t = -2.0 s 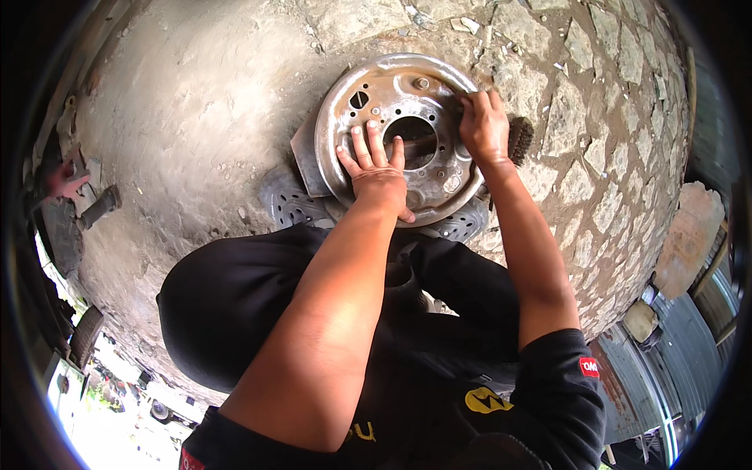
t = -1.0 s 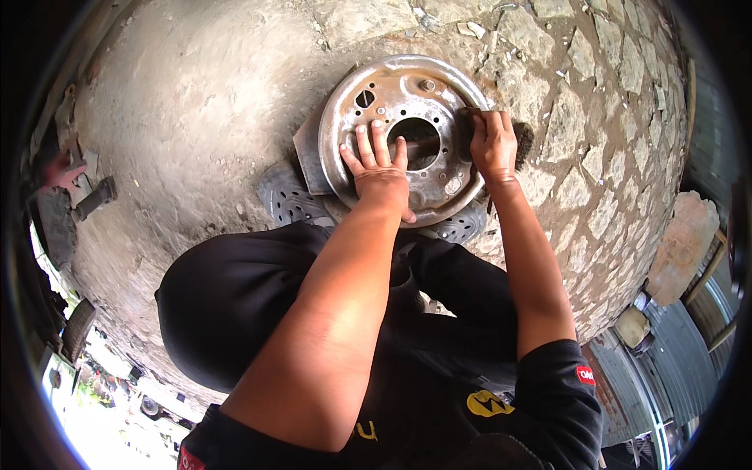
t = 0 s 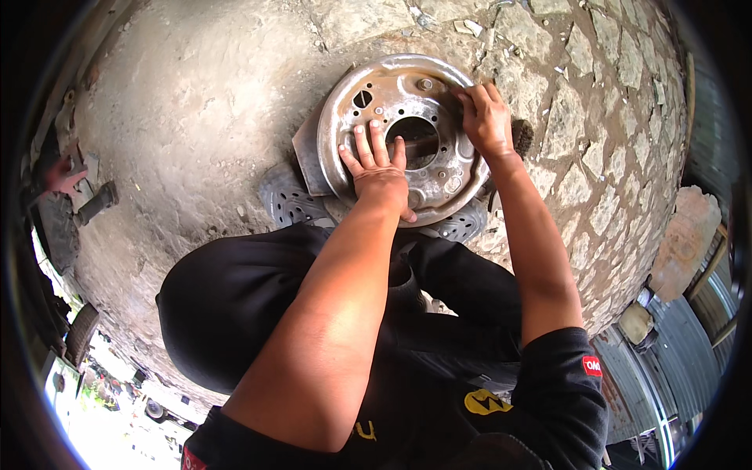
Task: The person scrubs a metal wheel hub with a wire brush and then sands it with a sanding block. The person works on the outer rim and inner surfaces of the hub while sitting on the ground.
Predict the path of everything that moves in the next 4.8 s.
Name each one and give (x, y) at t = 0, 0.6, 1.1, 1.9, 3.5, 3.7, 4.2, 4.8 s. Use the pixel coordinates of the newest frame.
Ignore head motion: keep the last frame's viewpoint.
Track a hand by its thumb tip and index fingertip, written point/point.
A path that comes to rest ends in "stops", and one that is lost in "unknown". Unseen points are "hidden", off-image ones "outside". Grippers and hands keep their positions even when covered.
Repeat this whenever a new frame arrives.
brown sandpaper piece: (462, 93) (465, 100) (460, 94) (477, 129) (469, 137) (456, 134) (445, 138) (444, 141)
right hand: (464, 97)/(463, 96) (465, 100)/(462, 97) (464, 97)/(461, 94) (475, 130)/(479, 130) (448, 154)/(465, 135) (427, 146)/(461, 127) (416, 149)/(451, 126) (415, 152)/(450, 128)

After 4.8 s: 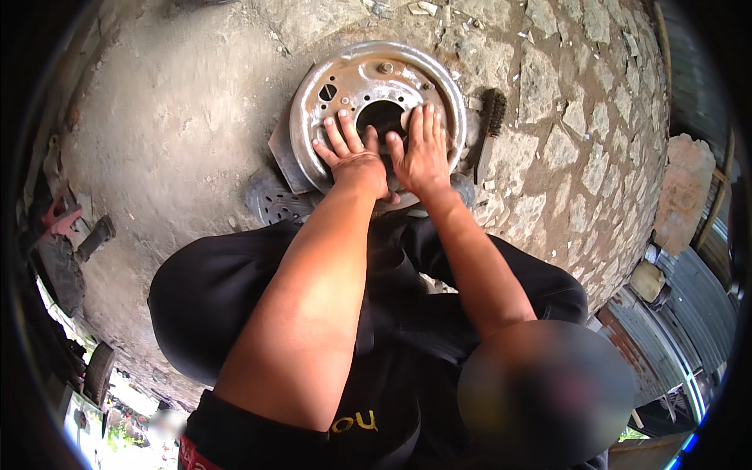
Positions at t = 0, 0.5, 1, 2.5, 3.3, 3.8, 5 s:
brown sandpaper piece: (416, 119) (417, 111) (414, 121) (415, 103) (411, 111) (421, 110) (426, 108)
right hand: (388, 133)/(420, 105) (390, 123)/(425, 99) (388, 134)/(423, 109) (389, 114)/(422, 93) (388, 120)/(423, 97) (391, 123)/(426, 99) (412, 128)/(431, 103)

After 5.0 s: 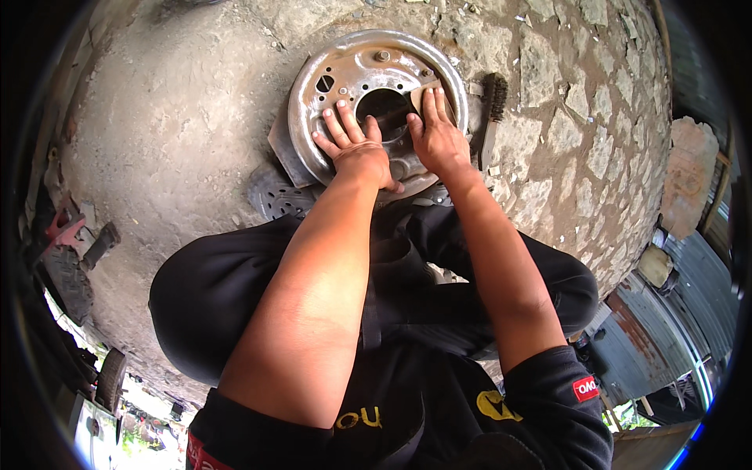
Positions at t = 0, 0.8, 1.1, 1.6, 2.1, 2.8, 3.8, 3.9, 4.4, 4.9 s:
brown sandpaper piece: (425, 98) (429, 106) (428, 104) (428, 115) (425, 99) (420, 94) (416, 103) (418, 99) (417, 102) (420, 93)

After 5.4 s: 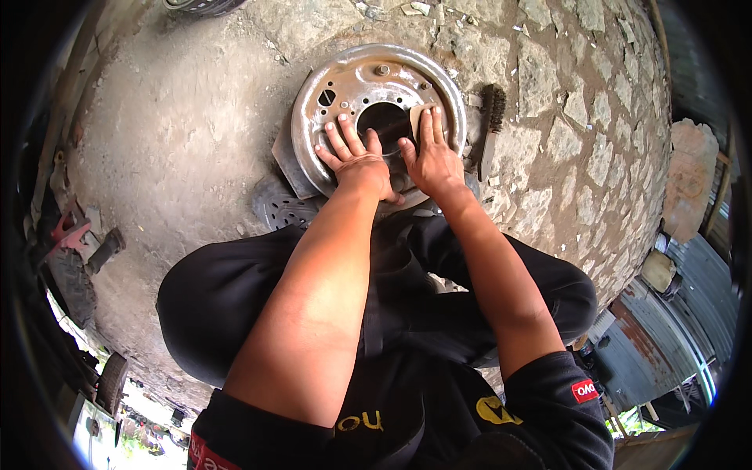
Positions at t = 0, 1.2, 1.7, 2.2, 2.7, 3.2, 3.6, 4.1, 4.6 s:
brown sandpaper piece: (421, 119) (427, 117) (425, 129) (426, 129) (427, 124) (428, 128) (427, 124) (435, 123) (431, 118)

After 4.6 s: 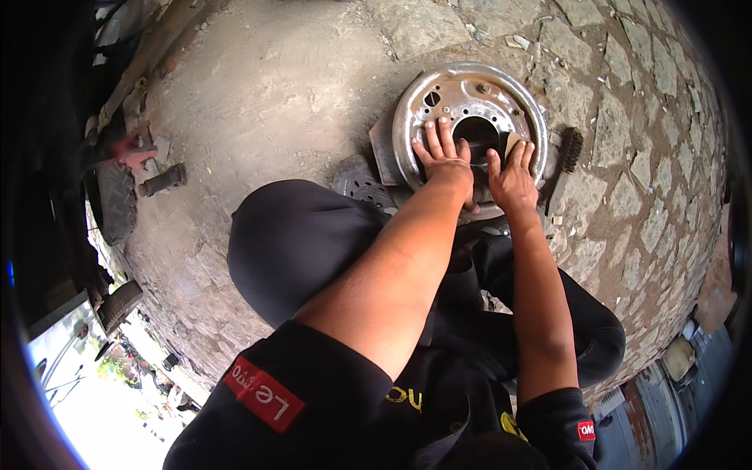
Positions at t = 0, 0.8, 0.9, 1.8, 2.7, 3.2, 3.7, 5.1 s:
brown sandpaper piece: (516, 147) (513, 154) (512, 153) (511, 158) (514, 155) (512, 153) (555, 134) (535, 152)
right hand: (492, 150)/(526, 141) (490, 162)/(521, 149) (492, 157)/(522, 147) (491, 164)/(521, 154) (488, 164)/(523, 151) (499, 172)/(524, 158) (561, 154)/(563, 152) (503, 182)/(521, 152)

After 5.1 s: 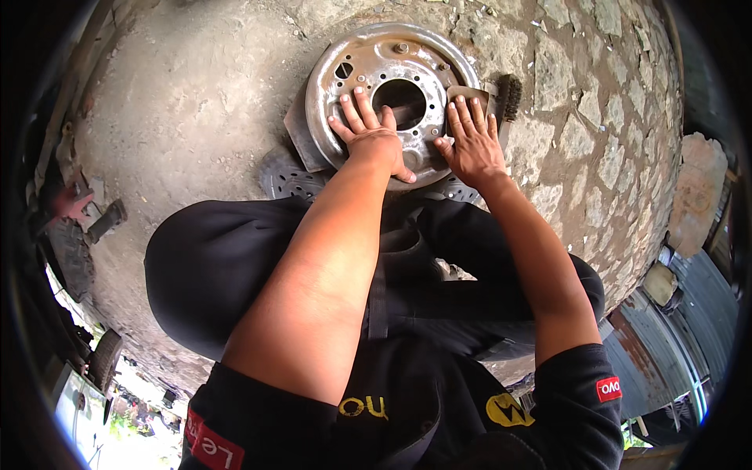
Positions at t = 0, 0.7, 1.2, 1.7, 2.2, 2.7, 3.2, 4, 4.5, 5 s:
brown sandpaper piece: (468, 101) (463, 91) (439, 108) (445, 99) (432, 106) (438, 81) (436, 82) (432, 84) (436, 73) (437, 103)
right hand: (437, 138)/(452, 104) (444, 118)/(450, 94) (402, 133)/(430, 103) (404, 124)/(438, 93) (391, 131)/(430, 100) (396, 99)/(434, 73) unknown

